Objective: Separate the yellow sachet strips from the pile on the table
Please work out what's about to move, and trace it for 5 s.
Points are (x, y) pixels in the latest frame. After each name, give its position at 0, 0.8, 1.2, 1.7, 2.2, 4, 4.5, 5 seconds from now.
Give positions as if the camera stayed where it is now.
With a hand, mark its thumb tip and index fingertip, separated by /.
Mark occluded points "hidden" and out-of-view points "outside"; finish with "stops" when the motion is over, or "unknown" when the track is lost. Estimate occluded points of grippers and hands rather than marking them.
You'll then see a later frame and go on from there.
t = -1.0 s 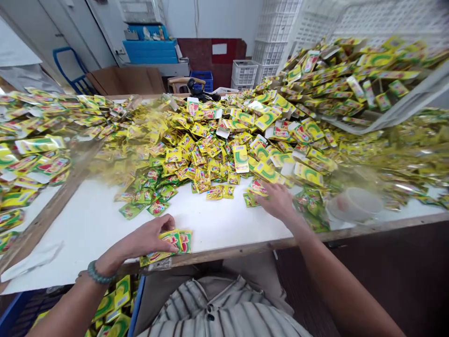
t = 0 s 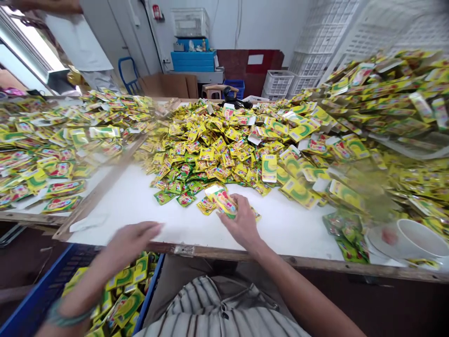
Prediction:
small yellow printed carton: (224, 201) (191, 206) (216, 196) (220, 197) (220, 203) (217, 193) (219, 200) (222, 201)
green sachet: hidden hidden (231, 211) (231, 211) (231, 211) hidden (246, 182) (237, 187)
yellow sachet: (206, 205) (212, 203) (233, 185) (236, 192) (233, 196) hidden hidden hidden
right hand: (220, 213)/(227, 198) (210, 207)/(215, 201) (233, 184)/(233, 180) (234, 186)/(237, 192) (231, 189)/(234, 192) unknown

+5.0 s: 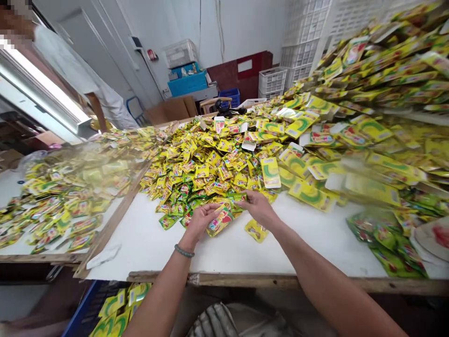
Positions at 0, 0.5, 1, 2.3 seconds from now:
right hand: (234, 201)/(237, 201) (230, 203)/(234, 200) (230, 206)/(227, 207) (227, 205)/(223, 207)

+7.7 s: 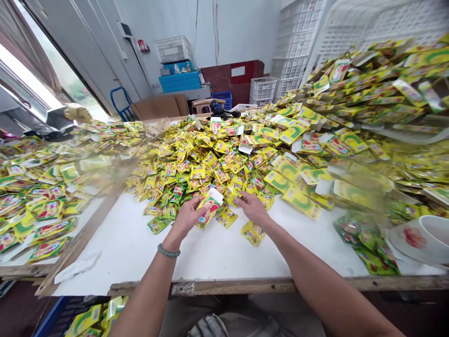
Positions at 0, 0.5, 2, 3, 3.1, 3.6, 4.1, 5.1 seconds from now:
small yellow printed carton: (208, 209) (218, 226) (213, 215) (211, 217) (212, 218) (219, 224) (221, 222) (218, 227)
green sachet: hidden hidden hidden (241, 205) (243, 206) (226, 204) hidden hidden
left hand: (213, 206)/(211, 202) (220, 216)/(221, 215) (215, 208)/(212, 201) (215, 209)/(212, 202) (216, 211)/(213, 204) (226, 205)/(224, 210) (223, 202)/(220, 210) (226, 227)/(218, 222)
right hand: (233, 198)/(232, 200) (236, 209)/(237, 211) (246, 196)/(244, 191) (245, 203)/(238, 197) (246, 202)/(241, 196) (227, 206)/(222, 201) (227, 200)/(232, 204) (231, 210)/(247, 212)

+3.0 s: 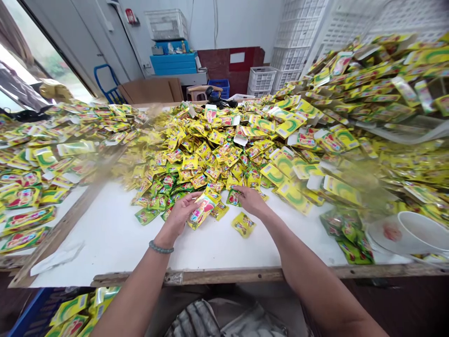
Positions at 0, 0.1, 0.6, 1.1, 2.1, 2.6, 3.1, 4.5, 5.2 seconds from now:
small yellow printed carton: (203, 209) (204, 210) (210, 216) (212, 214) (209, 219) (210, 217) (209, 213) (210, 209) (209, 218)
green sachet: (234, 198) (235, 198) (218, 197) hidden hidden hidden hidden hidden hidden
green sachet: hidden hidden hidden hidden (228, 203) (221, 203) (218, 196) hidden hidden
left hand: (206, 201)/(204, 194) (207, 203)/(205, 196) (218, 197)/(216, 202) (215, 194)/(212, 202) (217, 219)/(209, 214) (218, 211)/(213, 207) (216, 205)/(211, 197) (212, 199)/(209, 191) (216, 200)/(207, 197)
right hand: (238, 196)/(231, 189) (239, 194)/(233, 188) (219, 198)/(215, 193) (219, 192)/(224, 196) (223, 203)/(239, 204) (220, 203)/(226, 207) (217, 195)/(219, 199) (214, 200)/(213, 203) (213, 200)/(213, 204)

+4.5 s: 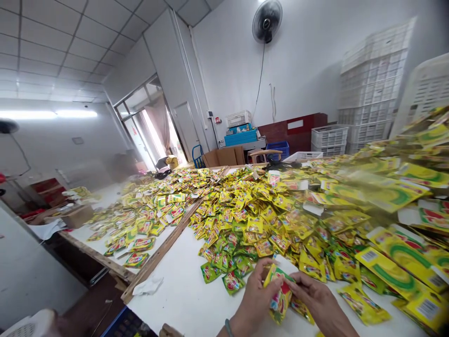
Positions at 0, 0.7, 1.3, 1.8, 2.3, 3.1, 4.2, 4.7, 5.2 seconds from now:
small yellow printed carton: (279, 292) (278, 305) (272, 298) hidden hidden hidden hidden hidden hidden
small yellow printed carton: (429, 309) (429, 309) (429, 309) (429, 309) outside outside outside outside (316, 282)
green sachet: hidden hidden hidden hidden (315, 269) (311, 274) (313, 278) (374, 257) (365, 260)
left hand: (281, 278)/(276, 264) (286, 280)/(273, 272) (274, 273)/(267, 264) unknown
right hand: (284, 280)/(281, 284) (282, 280)/(282, 286) (280, 284)/(272, 271) (313, 262)/(310, 252) (317, 274)/(315, 269) (310, 266)/(309, 268) (306, 277)/(310, 275) (379, 253)/(380, 254) (362, 255)/(365, 255)

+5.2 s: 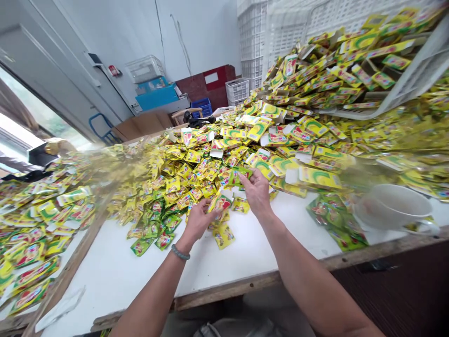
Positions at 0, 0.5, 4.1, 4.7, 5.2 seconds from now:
small yellow printed carton: (219, 205) (199, 217) (200, 229) (191, 232) hidden
left hand: (225, 209)/(219, 205) (198, 217)/(198, 215) (192, 213)/(200, 207) (191, 216)/(192, 207) unknown

